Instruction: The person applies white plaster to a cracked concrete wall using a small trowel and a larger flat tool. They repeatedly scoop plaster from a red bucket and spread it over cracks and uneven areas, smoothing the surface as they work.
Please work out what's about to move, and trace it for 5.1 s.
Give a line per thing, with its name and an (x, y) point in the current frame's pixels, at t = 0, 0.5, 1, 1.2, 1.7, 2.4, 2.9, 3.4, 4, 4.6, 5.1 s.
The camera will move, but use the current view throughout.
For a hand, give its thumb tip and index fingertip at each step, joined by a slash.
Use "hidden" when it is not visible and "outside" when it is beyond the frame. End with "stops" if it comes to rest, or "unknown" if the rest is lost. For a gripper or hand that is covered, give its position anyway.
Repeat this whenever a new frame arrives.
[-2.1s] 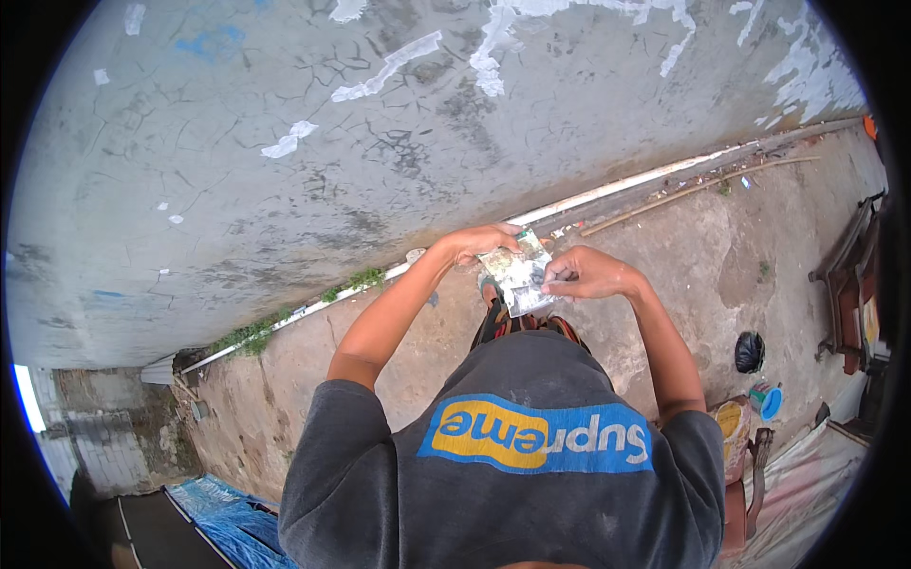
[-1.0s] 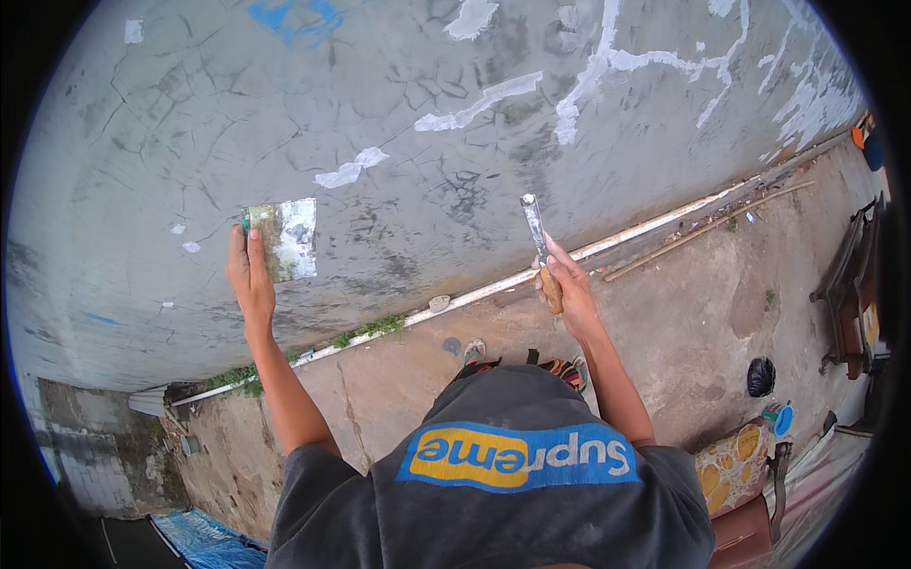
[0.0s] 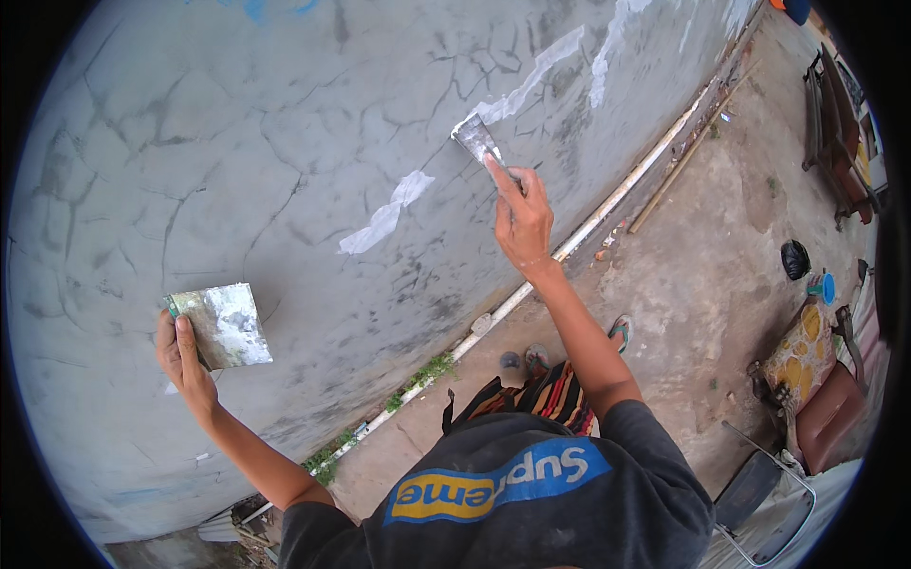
small putty knife with wooden handle: (494, 161) (495, 175) (474, 194) (464, 189) (461, 186) (465, 221) (476, 211) (502, 193) (492, 188) (486, 183) (494, 200)
right hand: (504, 197)/(489, 158) (497, 220)/(497, 168) (477, 242)/(474, 189) (470, 226)/(462, 184) (473, 230)/(460, 183) (474, 247)/(458, 212) (493, 245)/(471, 207) (514, 220)/(494, 184) (508, 222)/(495, 184) (482, 202)/(484, 163) (483, 205)/(489, 169)

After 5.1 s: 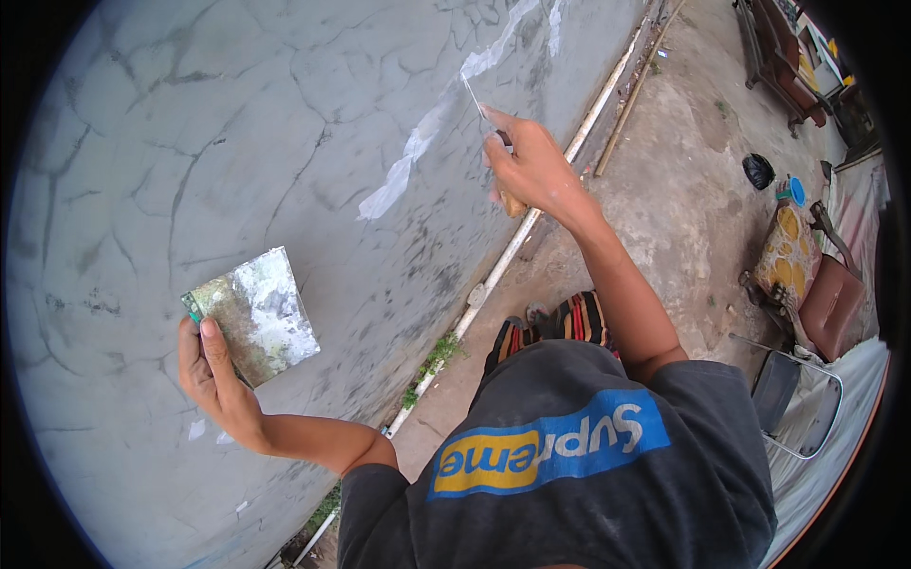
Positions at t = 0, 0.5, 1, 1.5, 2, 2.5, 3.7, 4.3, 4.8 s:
small putty knife with wooden handle: (497, 139) (494, 141) (469, 61) (515, 63) (482, 142) (498, 129) (516, 268) (449, 193) (445, 208)
wide flat plaster-stained scraper: (255, 316) (256, 313) (262, 313) (262, 314) (260, 310) (260, 308) (264, 313) (291, 346) (288, 348)
left hand: (201, 316)/(219, 323) (201, 314)/(221, 321) (218, 314)/(230, 316) (214, 309)/(226, 311) (211, 302)/(228, 304) (210, 302)/(225, 301) (211, 301)/(228, 314) (251, 336)/(256, 363) (250, 345)/(259, 365)
right hand: (490, 143)/(484, 114) (488, 125)/(482, 112) (454, 59)/(445, 67) (501, 40)/(481, 56) (469, 136)/(470, 102) (488, 131)/(484, 93) (518, 254)/(498, 246) (457, 216)/(452, 175) (452, 228)/(442, 194)

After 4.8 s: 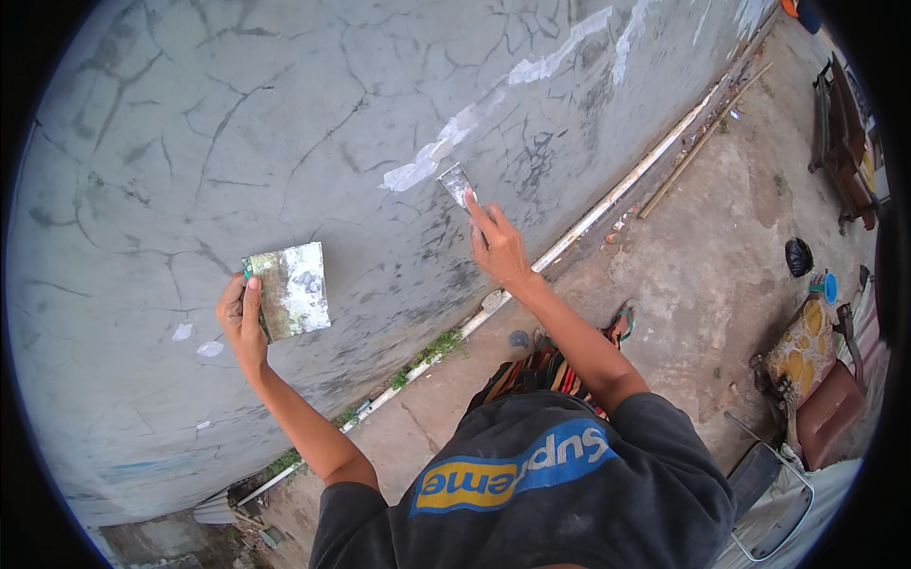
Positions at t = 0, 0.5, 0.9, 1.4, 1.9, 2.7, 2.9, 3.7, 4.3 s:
small putty knife with wooden handle: (471, 203) (472, 223) (467, 209) (567, 320) (604, 311) (762, 267) (782, 256) (787, 224) (767, 220)
wide flat plaster-stained scraper: (288, 290) (287, 285) (288, 285) (357, 298) (513, 275) (708, 235) (742, 216) (747, 216) (654, 196)
left hand: (254, 277)/(257, 297) (251, 273)/(256, 294) (253, 271)/(256, 293) (322, 273)/(332, 283) (495, 261)/(484, 241) (711, 242)/(694, 225) (748, 220)/(732, 219) (748, 219)/(737, 219) (654, 190)/(615, 164)
right hand: (474, 225)/(471, 189) (477, 239)/(466, 206) (466, 230)/(460, 196) (569, 313)/(557, 316) (602, 314)/(593, 312) (763, 266)/(752, 258) (786, 253)/(774, 256) (792, 221)/(781, 227) (774, 220)/(761, 209)

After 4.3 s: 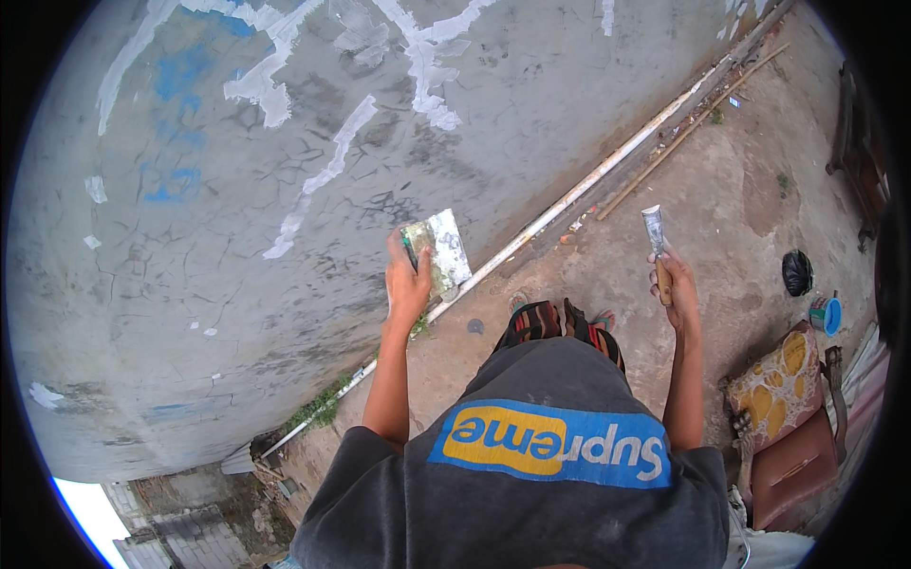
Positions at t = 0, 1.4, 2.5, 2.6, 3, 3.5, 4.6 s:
small putty knife with wooden handle: (659, 255) (433, 167) (416, 156) (417, 160) (405, 157) (418, 154) (416, 176)
wide flat plaster-stained scraper: (437, 250) (166, 234) stops
left hand: (428, 248)/(397, 229) (174, 240)/(156, 239) (175, 239)/(185, 240) (174, 239)/(187, 242) (175, 237)/(190, 244) (176, 237)/(192, 249) (177, 237)/(191, 256)
right hand: (665, 257)/(657, 240) (422, 179)/(438, 158) (418, 165)/(423, 141) (418, 168)/(423, 144) (399, 176)/(408, 152) (416, 172)/(419, 147) (413, 190)/(419, 163)

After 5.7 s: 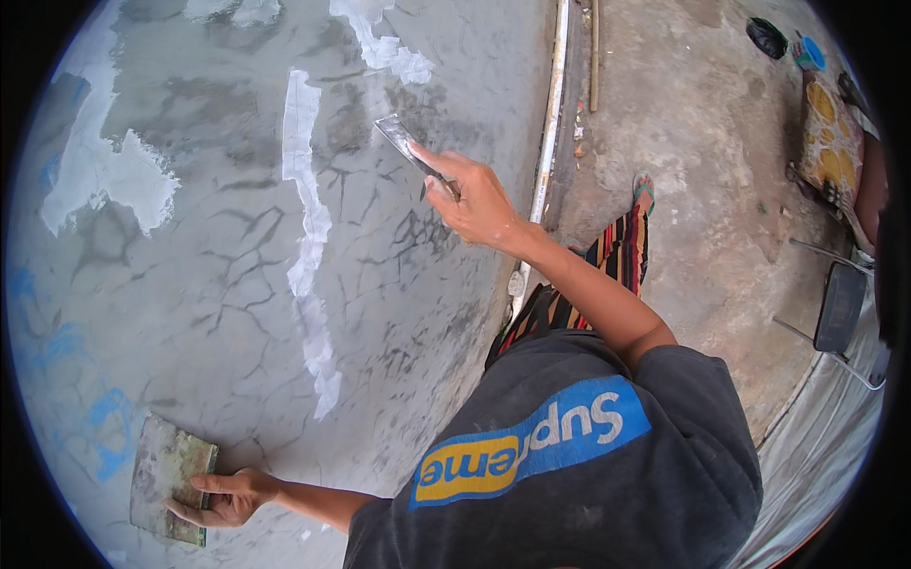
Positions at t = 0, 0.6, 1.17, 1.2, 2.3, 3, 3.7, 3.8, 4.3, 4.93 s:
small putty knife with wooden handle: (420, 158) (409, 171) (424, 208) (430, 213) (458, 191) (451, 178) (439, 171) (456, 167) (553, 226) (608, 235)
wide flat plaster-stained scraper: (172, 479) (172, 483) (179, 486) (179, 484) (176, 482) (173, 477) (173, 482) (170, 482) (302, 377) (515, 254)
left hand: (189, 479)/(224, 476) (191, 486)/(218, 481) (192, 489)/(210, 488) (193, 488)/(209, 485) (190, 485)/(230, 489) (189, 479)/(229, 483) (187, 483)/(230, 490) (187, 484)/(230, 490) (308, 392)/(264, 388) (492, 270)/(501, 237)
right hand: (432, 191)/(411, 151) (423, 205)/(401, 164) (437, 227)/(417, 187) (445, 229)/(426, 189) (477, 215)/(453, 178) (470, 205)/(445, 170) (465, 195)/(439, 160) (476, 195)/(454, 162) (562, 223)/(535, 207) (619, 250)/(588, 234)

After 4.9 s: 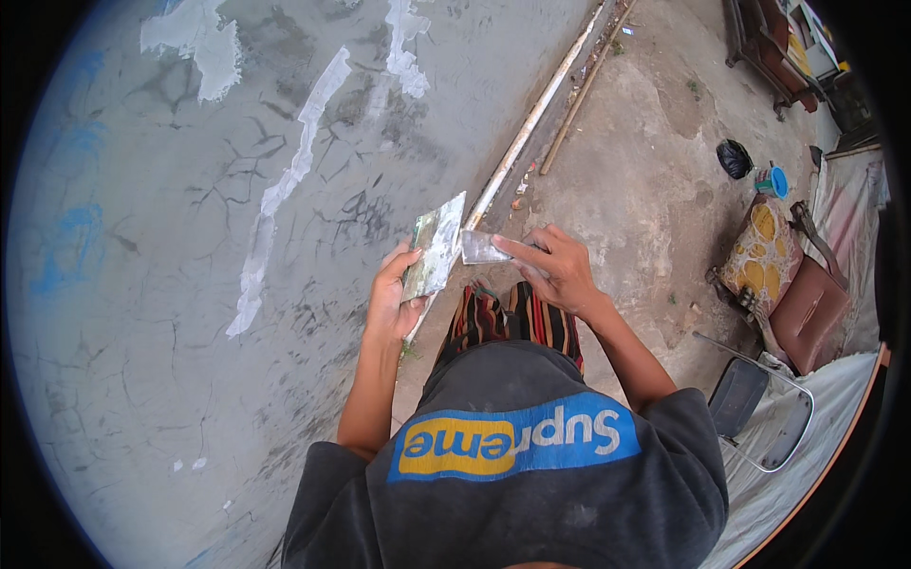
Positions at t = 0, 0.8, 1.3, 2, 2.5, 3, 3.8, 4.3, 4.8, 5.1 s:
small putty knife with wooden handle: (510, 250) (627, 200) (619, 240) (588, 235) (567, 257) (506, 196) (409, 170) (391, 187) (405, 163) (402, 175)
wide flat plaster-stained scraper: (434, 246) (513, 254) (514, 275) (511, 286) (507, 275) (321, 338) (136, 454) (144, 450) stops
left hand: (414, 250)/(427, 231) (497, 256)/(493, 231) (493, 276)/(486, 242) (495, 274)/(492, 246) (494, 262)/(491, 246) (296, 350)/(294, 347) (137, 469)/(115, 475) (135, 458)/(124, 487) (124, 450)/(126, 490) (124, 466)/(123, 485)
right hand: (516, 267)/(493, 243) (621, 207)/(613, 210) (615, 233)/(630, 237) (585, 233)/(613, 205) (562, 265)/(589, 233) (505, 199)/(486, 182) (406, 189)/(411, 162) (391, 199)/(398, 173) (402, 181)/(404, 163) (405, 190)/(402, 172)

